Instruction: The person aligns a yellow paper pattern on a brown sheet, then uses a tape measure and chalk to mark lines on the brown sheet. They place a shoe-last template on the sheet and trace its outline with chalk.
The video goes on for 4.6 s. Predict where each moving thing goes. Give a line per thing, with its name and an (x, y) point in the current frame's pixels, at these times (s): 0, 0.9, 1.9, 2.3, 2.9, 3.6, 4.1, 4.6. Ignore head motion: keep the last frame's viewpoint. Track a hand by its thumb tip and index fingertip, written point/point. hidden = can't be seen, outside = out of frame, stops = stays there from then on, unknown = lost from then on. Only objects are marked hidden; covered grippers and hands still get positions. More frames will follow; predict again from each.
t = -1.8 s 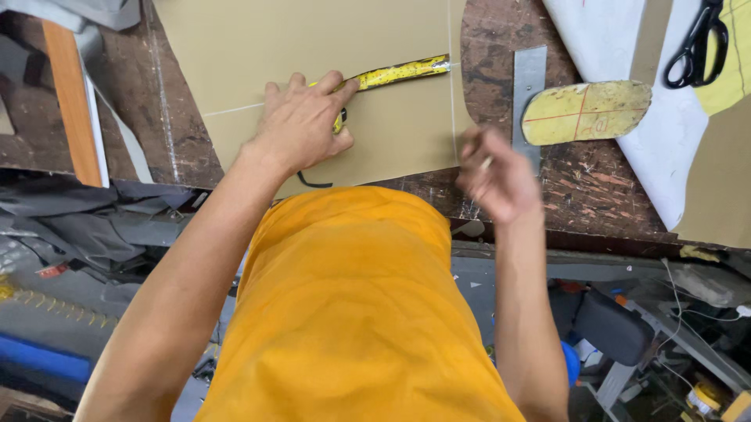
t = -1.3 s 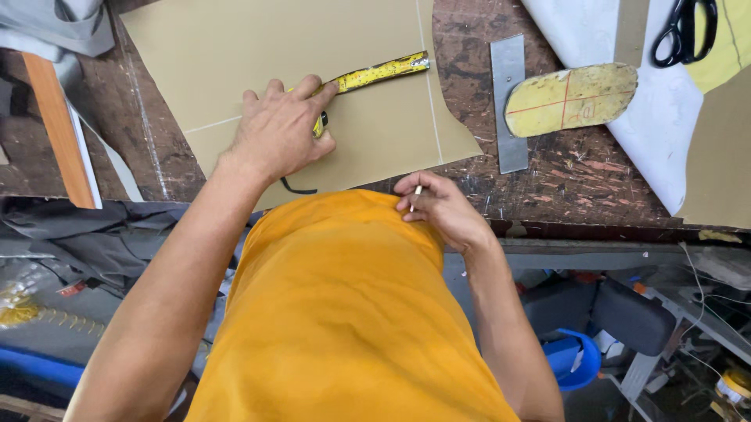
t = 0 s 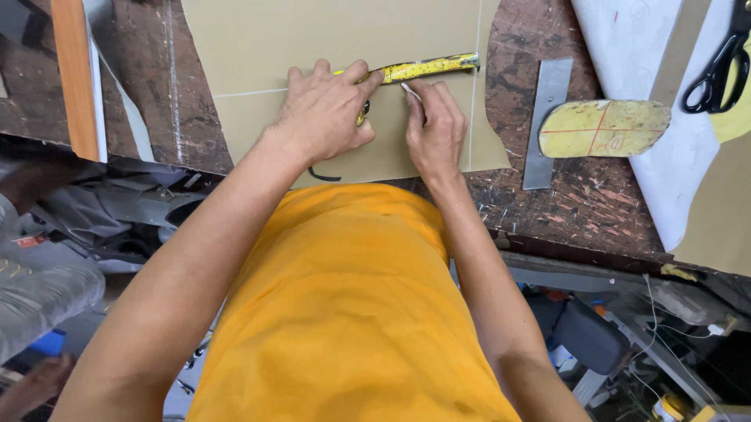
yellow tape measure: (375, 87) (376, 88) (314, 120) (310, 119) (308, 114) (309, 117) (309, 111) (269, 123)
white chalk stick: (412, 93) (408, 92) (538, 107) (501, 106) (442, 104) (350, 109) (347, 106) (428, 123)
brown sheet with chalk lines: (346, 56) (346, 56) (346, 56) (368, 69) stops
left hand: (363, 131)/(375, 75) (365, 131)/(377, 73) (308, 150)/(331, 95) (299, 148)/(322, 95) (299, 149)/(319, 96) (302, 150)/(319, 99) (305, 151)/(320, 98) (267, 157)/(286, 104)
right hand: (413, 96)/(411, 82) (412, 94)/(409, 83) (495, 121)/(512, 111) (494, 113)/(503, 116) (435, 129)/(431, 108) (357, 119)/(354, 104) (355, 116)/(351, 105) (434, 128)/(433, 118)

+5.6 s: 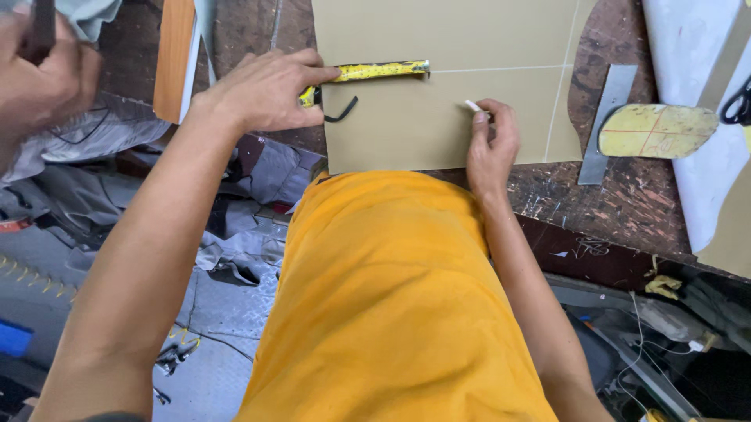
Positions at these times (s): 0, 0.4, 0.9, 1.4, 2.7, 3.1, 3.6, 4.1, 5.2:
yellow tape measure: (320, 86) (322, 86) (323, 87) (319, 92) (315, 94) (314, 95) (312, 91) (308, 88) (264, 16)
white chalk stick: (475, 108) (435, 112) (426, 114) (351, 93) (354, 90) (351, 92) (408, 100) (462, 108) (645, 119)
left hand: (328, 118)/(334, 73) (321, 118)/(335, 71) (320, 118)/(334, 73) (315, 121)/(328, 76) (311, 123)/(325, 79) (311, 123)/(324, 80) (309, 123)/(323, 76) (312, 117)/(322, 70) (390, 74)/(385, 10)
right hand: (479, 113)/(479, 106) (439, 116)/(437, 109) (433, 118)/(430, 110) (362, 96)/(359, 88) (361, 100)/(358, 87) (357, 102)/(357, 96) (360, 103)/(360, 101) (467, 115)/(464, 101) (602, 132)/(633, 108)

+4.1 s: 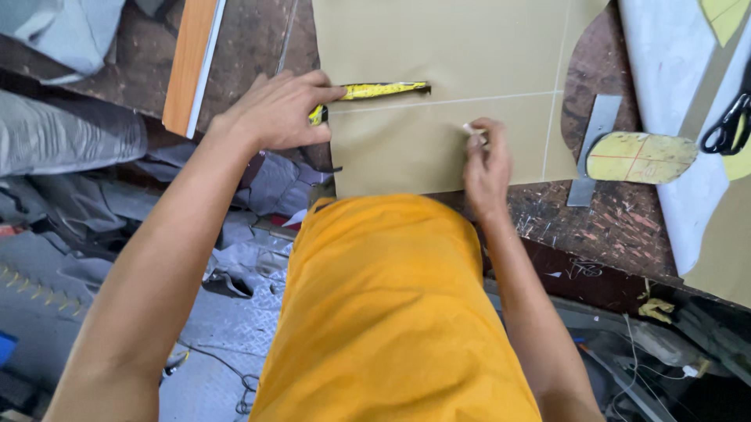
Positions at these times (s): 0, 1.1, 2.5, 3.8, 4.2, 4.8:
yellow tape measure: (327, 105) (293, 37) (293, 37) (293, 37) (297, 62) (405, 101)
white chalk stick: (471, 130) (640, 148) (395, 89) (512, 187) hidden hidden
left hand: (330, 133)/(342, 89) (404, 96)/(403, 38) (360, 130)/(384, 50) (358, 98)/(350, 2) (333, 40)/outside (430, 125)/(441, 63)
right hand: (476, 137)/(472, 124) (600, 159)/(629, 138) (396, 99)/(396, 87) (523, 172)/(510, 175) (546, 165)/(569, 140) (495, 170)/(525, 135)

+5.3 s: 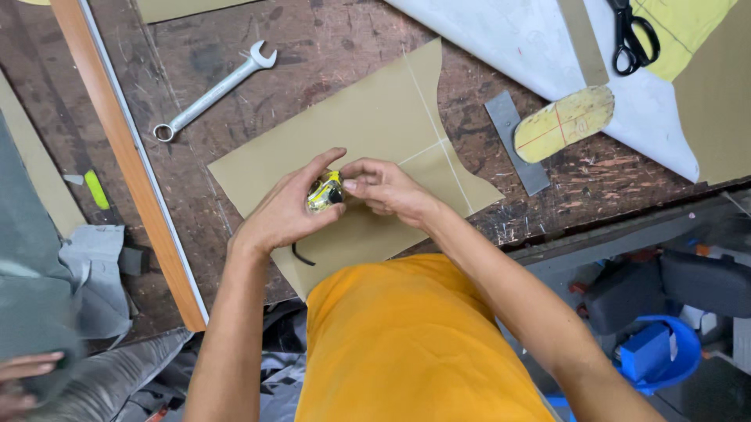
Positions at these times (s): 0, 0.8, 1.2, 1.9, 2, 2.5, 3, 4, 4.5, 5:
yellow tape measure: (326, 192) (302, 141) (298, 142) (293, 132) (292, 132) (284, 135) (203, 45) outside hidden hidden
white chalk stick: hidden hidden hidden (390, 209) (393, 182) (405, 166) (448, 215) hidden hidden hidden
brown sheet with chalk lines: (358, 162) (358, 162) (358, 162) (358, 162) (358, 162) (358, 162) (358, 162) (358, 162) (358, 162) (307, 189)
yellow oval shoe template: (563, 123) (563, 123) (563, 123) (563, 123) (563, 123) (563, 123) (563, 123) (524, 136) (374, 178) (377, 173)
left hand: (338, 210)/(340, 149) (302, 162)/(304, 127) (300, 161)/(301, 126) (296, 156)/(298, 119) (296, 156)/(298, 120) (295, 158)/(301, 112) (223, 63)/outside (353, 212)/(328, 171) (346, 234)/(313, 189) (305, 226)/(259, 176)
right hand: (351, 188)/(347, 179) (397, 83)/(406, 80) (415, 105)/(416, 103) (380, 216)/(374, 208) (378, 183)/(378, 186) (389, 166)/(391, 172) (448, 191)/(431, 186) (562, 129)/(567, 121) (370, 140)/(362, 126) (418, 192)/(414, 164)

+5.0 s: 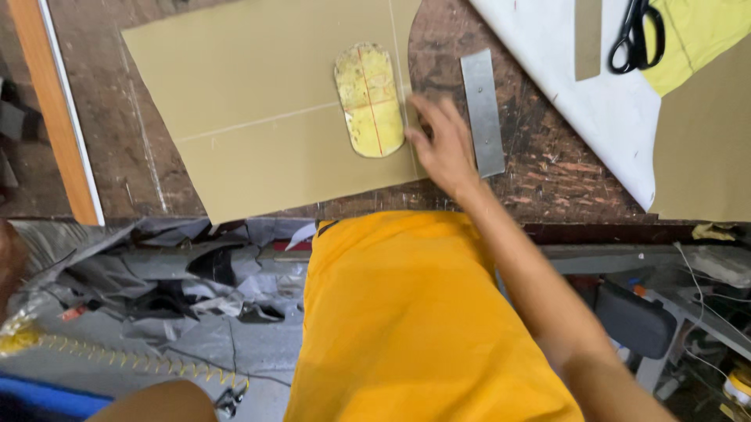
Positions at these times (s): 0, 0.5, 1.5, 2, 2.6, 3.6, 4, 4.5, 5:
brown sheet with chalk lines: (287, 100) (277, 113) stops
left hand: (274, 115)/(223, 38) (375, 147)/(349, 71) (381, 138)/(353, 68) (382, 136)/(359, 69) (380, 138)/(356, 66) (371, 147)/(353, 67) (370, 145)/(351, 67) (368, 144)/(349, 67) (369, 144)/(364, 72)
right hand: (410, 131)/(412, 97) (401, 158)/(406, 123) (403, 154)/(408, 118) (580, 165)/(615, 141) (585, 173)/(618, 145) (401, 153)/(411, 109) stops

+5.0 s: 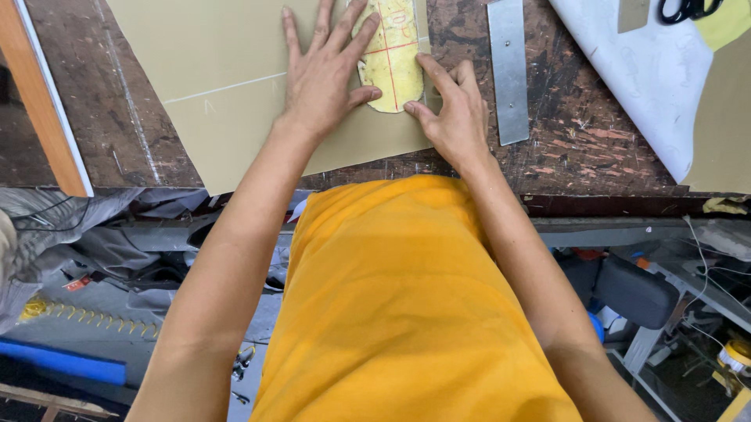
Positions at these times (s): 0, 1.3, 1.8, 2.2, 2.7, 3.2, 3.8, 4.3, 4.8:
white chalk stick: hidden hidden hidden (468, 57) outside outside outside (406, 104) (396, 119)
left hand: (378, 99)/(377, 12) (388, 104)/(378, 9) (389, 102)/(379, 7) (382, 102)/outside (378, 104)/(372, 3) (378, 105)/(371, 7) (379, 103)/(370, 4) (381, 97)/outside (379, 110)/outside
right hand: (407, 110)/(423, 55) (464, 72)/(473, 32) (433, 91)/(436, 55) (459, 55)/(446, 49) outside outside outside (409, 99)/(406, 90) (403, 121)/(402, 113)

